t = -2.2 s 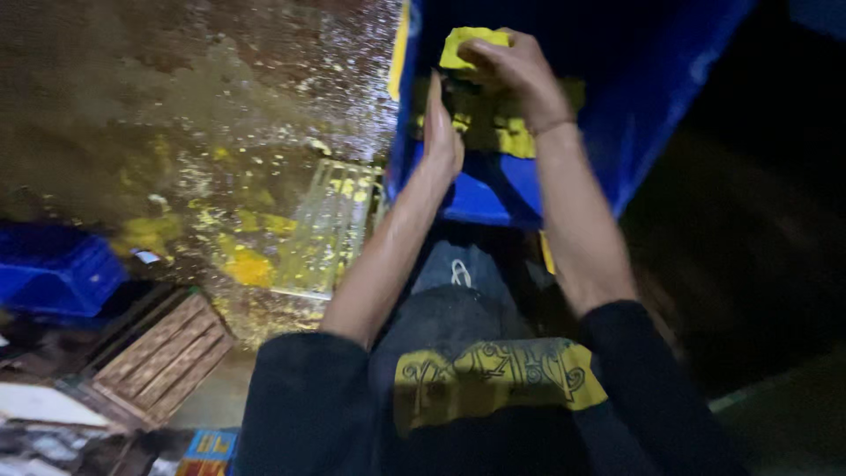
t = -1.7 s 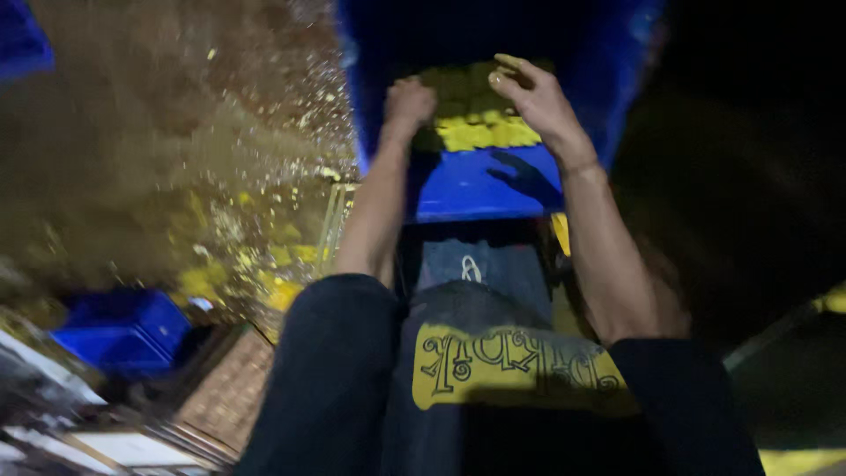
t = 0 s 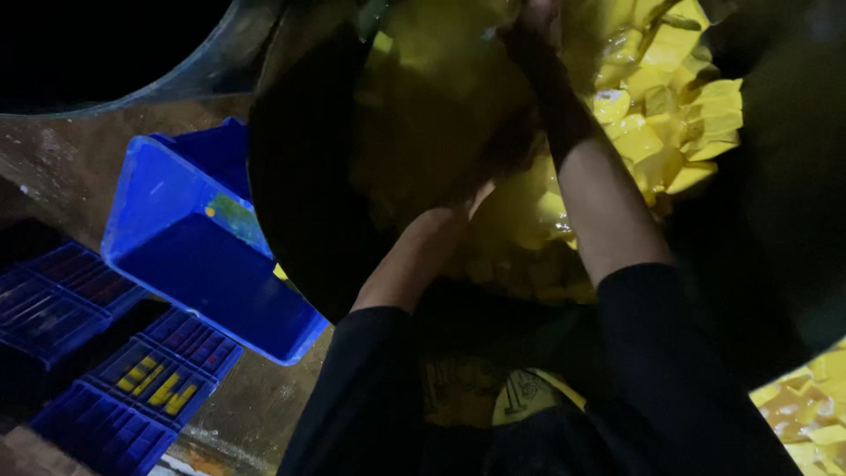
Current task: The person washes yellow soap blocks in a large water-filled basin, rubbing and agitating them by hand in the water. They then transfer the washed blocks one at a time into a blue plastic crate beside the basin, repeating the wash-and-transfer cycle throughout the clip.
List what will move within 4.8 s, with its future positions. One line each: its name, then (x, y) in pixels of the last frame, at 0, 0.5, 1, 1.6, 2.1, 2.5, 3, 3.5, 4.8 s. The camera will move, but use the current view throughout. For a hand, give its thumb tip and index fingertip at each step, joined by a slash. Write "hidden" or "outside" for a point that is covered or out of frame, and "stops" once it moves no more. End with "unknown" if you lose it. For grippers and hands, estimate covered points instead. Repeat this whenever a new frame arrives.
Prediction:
stack of yellow blocks: hidden hidden (476, 131) (507, 106) (412, 72) (413, 53) (241, 187) (286, 238) hidden
left hand: (547, 129)/(537, 120) (495, 119)/(489, 118) (465, 112)/(473, 117) (484, 64)/(508, 63) (368, 55)/(399, 30) (350, 36)/(386, 5) (197, 194)/(199, 166) (284, 213)/(287, 173) (259, 194)/(255, 186)

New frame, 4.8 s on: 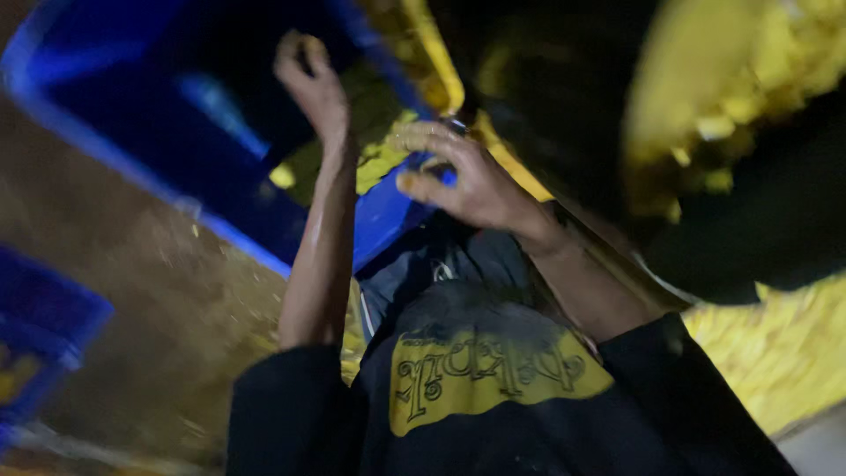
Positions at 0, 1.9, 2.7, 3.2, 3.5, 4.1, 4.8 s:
stack of yellow blocks: hidden (562, 4) outside outside outside (367, 134) hidden
left hand: (311, 23)/(285, 14) outside outside outside (414, 2)/outside (354, 95)/(376, 54) (256, 129)/(273, 131)
right hand: (401, 189)/(394, 146) outside outside outside (730, 45)/outside (344, 186)/(304, 79) (246, 150)/(275, 144)

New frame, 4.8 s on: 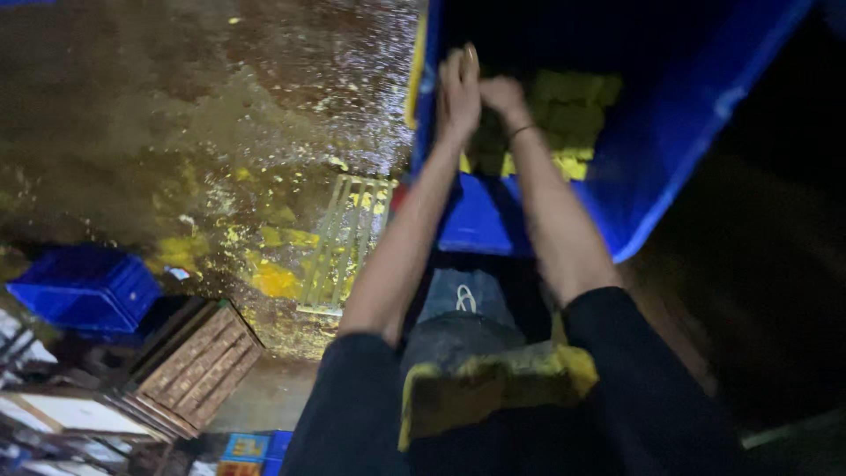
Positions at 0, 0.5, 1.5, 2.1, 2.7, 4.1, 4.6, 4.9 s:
stack of yellow blocks: hidden hidden hidden (722, 224) (815, 284) outside outside (751, 189)
left hand: (472, 45)/(468, 55) (690, 91)/(693, 33) (687, 277)/(692, 258) (733, 232)/(734, 204) (843, 285)/(820, 253) outside (837, 203)/outside (727, 167)/(798, 153)
right hand: (449, 55)/(466, 71) (694, 382)/(738, 352) (749, 275)/(750, 269) (789, 257)/(786, 257) (837, 284)/outside (759, 257)/(799, 259) outside outside

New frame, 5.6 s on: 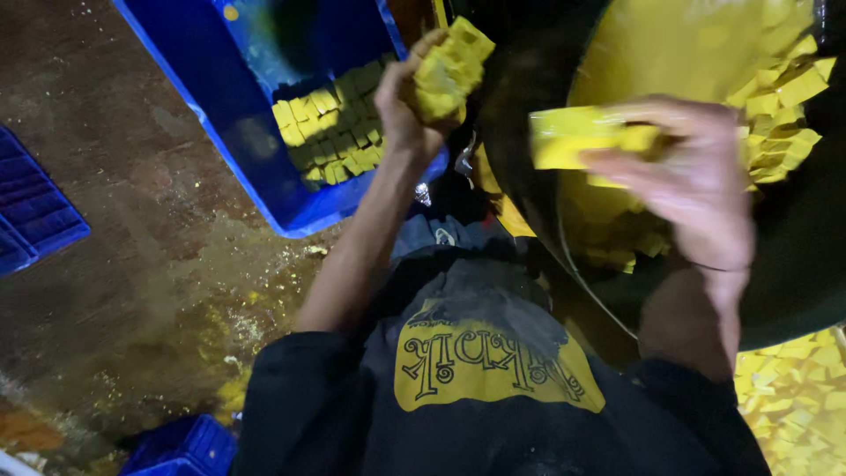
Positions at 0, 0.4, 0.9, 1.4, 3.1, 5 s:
stack of yellow blocks: (451, 71) (430, 115) (331, 41) hidden hidden hidden
left hand: (415, 65)/(441, 33) (412, 95)/(436, 72) (311, 39)/(351, 40) (359, 84)/(363, 106) (599, 129)/(593, 126) outside
right hand: (579, 154)/(586, 107) (415, 134)/(428, 78) (307, 48)/(317, 39) (334, 48)/(348, 25) (655, 42)/(686, 32) (577, 96)/(572, 82)

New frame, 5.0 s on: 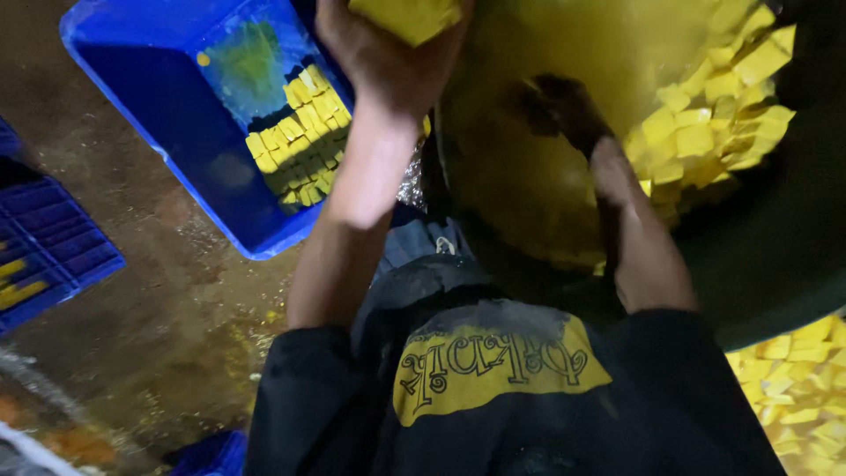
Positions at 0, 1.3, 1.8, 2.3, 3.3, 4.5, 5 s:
left hand: outside (249, 147)/(273, 146) (281, 102)/(266, 112) (589, 214)/(607, 186) (609, 182)/(615, 157) unknown
right hand: (512, 87)/(510, 73) (251, 134)/(263, 122) (295, 137)/(302, 106) (574, 212)/(579, 180) unknown

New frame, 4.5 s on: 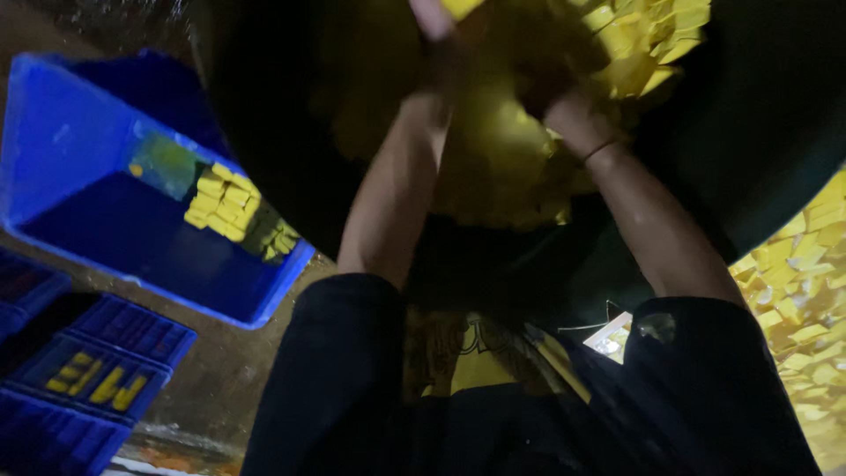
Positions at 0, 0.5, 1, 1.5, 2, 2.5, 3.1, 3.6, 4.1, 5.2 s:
stack of yellow blocks: hidden hidden (195, 106) (235, 158) (167, 138) hidden hidden hidden hidden hidden
right hand: (508, 83)/(496, 54) (468, 114)/(492, 104) (471, 141)/(454, 94) (198, 207)/(155, 164) (153, 151)/(159, 142) (191, 147)/(190, 119) (518, 188)/(518, 144) (555, 136)/(549, 121) unknown

